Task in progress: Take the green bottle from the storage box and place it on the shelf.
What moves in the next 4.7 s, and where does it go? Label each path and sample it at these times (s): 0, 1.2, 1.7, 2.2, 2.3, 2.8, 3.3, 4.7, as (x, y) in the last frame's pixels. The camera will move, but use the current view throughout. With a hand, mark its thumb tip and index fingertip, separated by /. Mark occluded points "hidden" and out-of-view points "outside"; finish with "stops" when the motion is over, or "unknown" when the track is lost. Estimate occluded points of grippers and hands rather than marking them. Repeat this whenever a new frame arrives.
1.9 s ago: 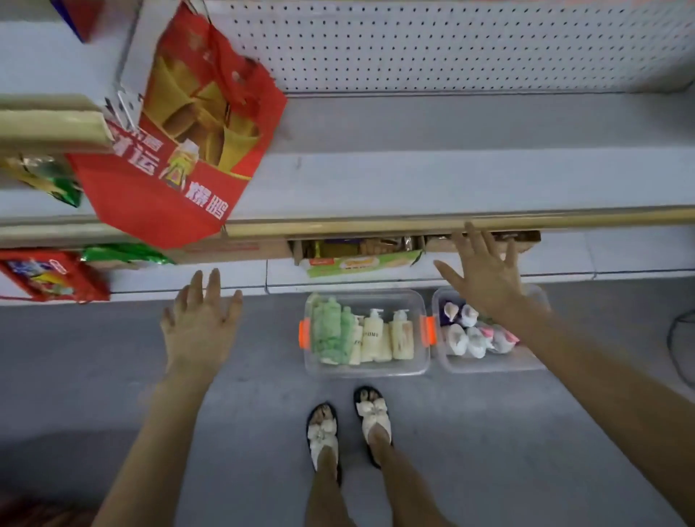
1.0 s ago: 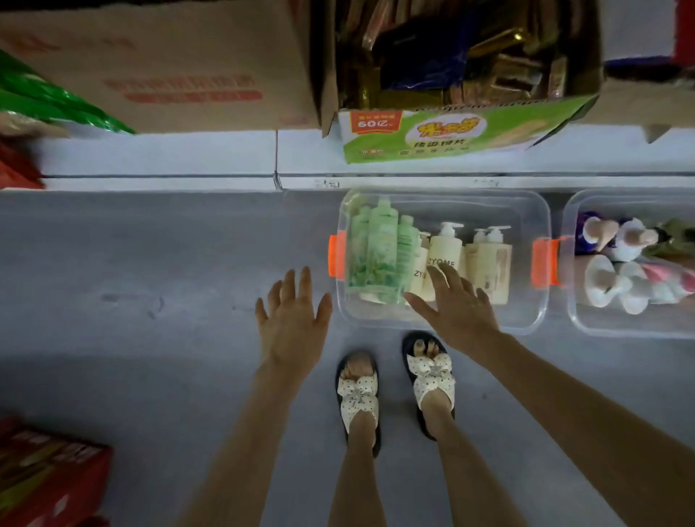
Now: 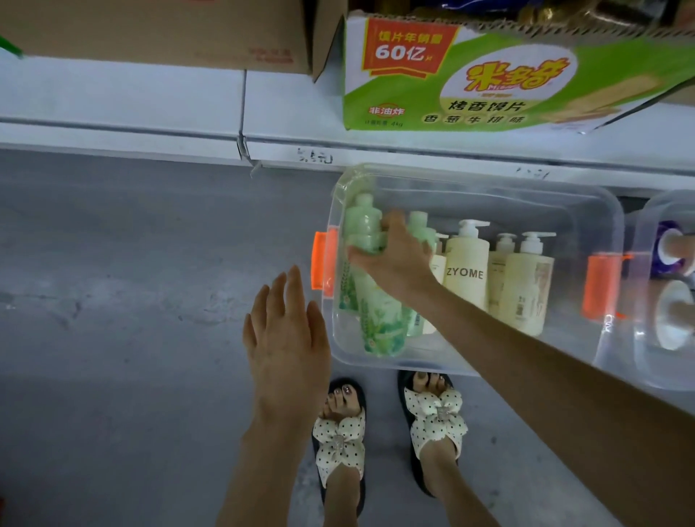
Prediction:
green shower gel bottle: (380, 296) (353, 340) (332, 351) (316, 352) (320, 378) hidden hidden hidden
green shower gel bottle: (419, 244) (411, 275) (405, 294) (509, 292) (522, 285) hidden hidden hidden
left hand: (308, 304)/(289, 264) (333, 283)/(375, 312) (297, 288)/(356, 320) (285, 220)/(364, 298) (335, 247)/(374, 314) unknown
right hand: (347, 245)/(372, 227) (390, 258)/(430, 249) (399, 278)/(411, 262) (552, 208)/(447, 259) (565, 194)/(454, 256) unknown

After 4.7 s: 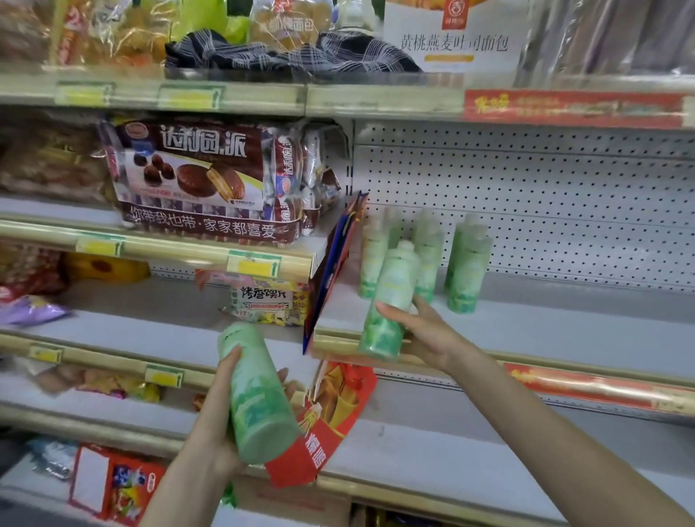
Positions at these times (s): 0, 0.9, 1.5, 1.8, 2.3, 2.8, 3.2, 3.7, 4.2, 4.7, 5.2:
green shower gel bottle: (256, 391) (283, 372) (394, 354) (434, 364) (434, 312) (415, 284) (414, 285) (414, 284) (414, 284) (414, 284) hidden
green shower gel bottle: (391, 300) (375, 280) (374, 280) (374, 280) (374, 280) (374, 280) (374, 280) (374, 280) (374, 280) (374, 280) hidden
left hand: (247, 341)/(279, 365) (286, 326)/(310, 355) (413, 374)/(390, 333) (446, 391)/(433, 345) (396, 358)/(372, 329) (313, 376)/(283, 367) (305, 385)/(268, 339) (301, 404)/(271, 353) (309, 417)/(293, 365) (308, 479)/(290, 438) outside
right hand: (375, 307)/(387, 294) (366, 306)/(379, 283) (447, 288)/(402, 297) (468, 309)/(447, 318) (431, 261)/(447, 260) (400, 250)/(423, 242) (400, 316)/(420, 288) (420, 312)/(444, 295) (502, 408)/(526, 393) (504, 525)/(522, 478) outside

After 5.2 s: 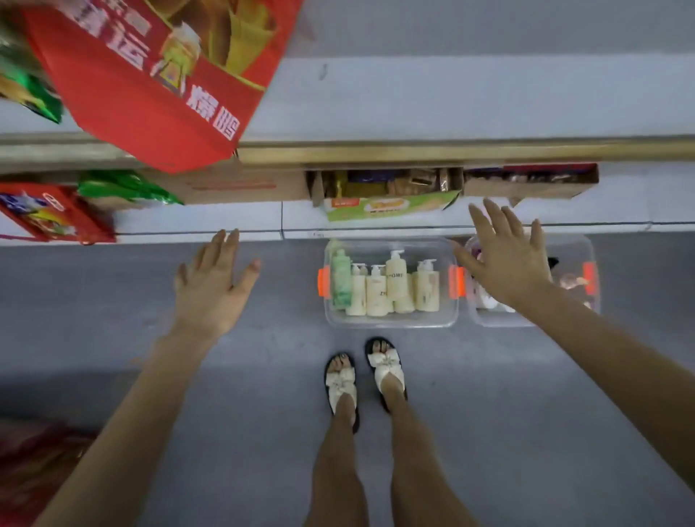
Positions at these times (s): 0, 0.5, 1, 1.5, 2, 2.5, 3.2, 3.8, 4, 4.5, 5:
green shower gel bottle: (341, 279) (341, 279) (341, 279) (341, 279) (341, 283) (346, 296) (344, 312) (344, 304) (348, 302) (362, 285) (338, 248)
white ZYOME pump bottle: (396, 276) (396, 276) (396, 276) (396, 276) (396, 276) (396, 276) (394, 277) (400, 278) (402, 283) (410, 265) (402, 232)
left hand: (253, 261)/(232, 225) (286, 281)/(268, 261) (301, 301)/(286, 286) (312, 307)/(300, 297) (313, 301)/(302, 290) (334, 280)/(354, 287) (335, 297)/(352, 308) (335, 288)/(352, 301) (338, 287)/(355, 299) (352, 270)/(370, 286) (318, 221)/(357, 247)
right hand: (452, 244)/(473, 204) (404, 276)/(418, 251) (355, 288)/(365, 273) (342, 265)/(351, 263) (332, 272)/(341, 266) (340, 277)/(346, 273) (381, 270)/(390, 264) (383, 274)/(408, 264) (387, 274)/(404, 271) (411, 252)/(391, 256) (401, 228)/(385, 222)

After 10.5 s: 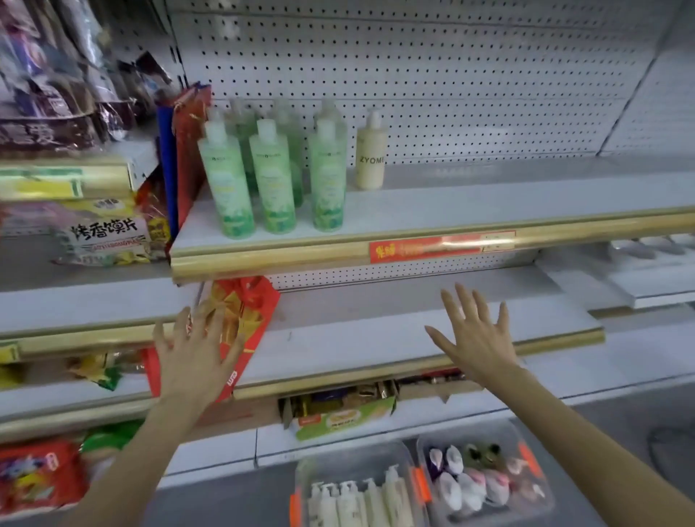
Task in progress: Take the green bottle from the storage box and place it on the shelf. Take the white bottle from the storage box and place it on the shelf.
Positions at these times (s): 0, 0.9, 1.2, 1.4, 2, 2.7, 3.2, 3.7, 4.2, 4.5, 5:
white ZYOME pump bottle: (350, 506) (350, 506) (350, 506) (350, 506) (350, 506) (343, 513) (338, 514) (340, 509) (323, 503) (303, 519) outside
left hand: (243, 335)/(218, 316) (289, 463)/(276, 443) (304, 496)/(287, 479) (317, 507)/(300, 495) outside/(319, 516) (327, 526)/(318, 511) (329, 521)/(321, 507) (321, 511)/(318, 504) (318, 491)/(325, 500) (289, 507)/(301, 507) (284, 526)/(299, 526)
right hand: (433, 322)/(446, 288) (408, 454)/(415, 425) (400, 489)/(407, 461) (392, 506)/(399, 479) (351, 519)/(358, 499) (340, 502)/(350, 494) outside/(348, 523) outside/(348, 522) outside/(328, 518) (328, 522)/(327, 522) (314, 507)/(336, 501)

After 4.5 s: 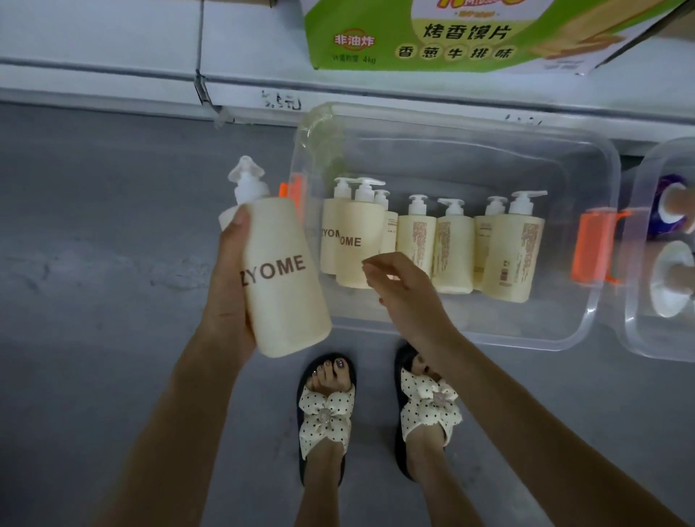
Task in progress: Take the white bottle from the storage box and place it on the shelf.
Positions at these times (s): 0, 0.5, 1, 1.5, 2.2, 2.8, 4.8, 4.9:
white ZYOME pump bottle: (275, 269) (260, 297) (242, 283) (251, 302) hidden hidden hidden hidden
white ZYOME pump bottle: (359, 239) (352, 240) (358, 240) (473, 271) hidden hidden hidden hidden
left hand: (248, 211)/(294, 217) (240, 249)/(286, 254) (206, 235)/(260, 235) (195, 216)/(320, 230) unknown
right hand: (364, 263)/(360, 261) (336, 216)/(381, 217) (358, 217)/(371, 224) (482, 201)/(415, 227) unknown

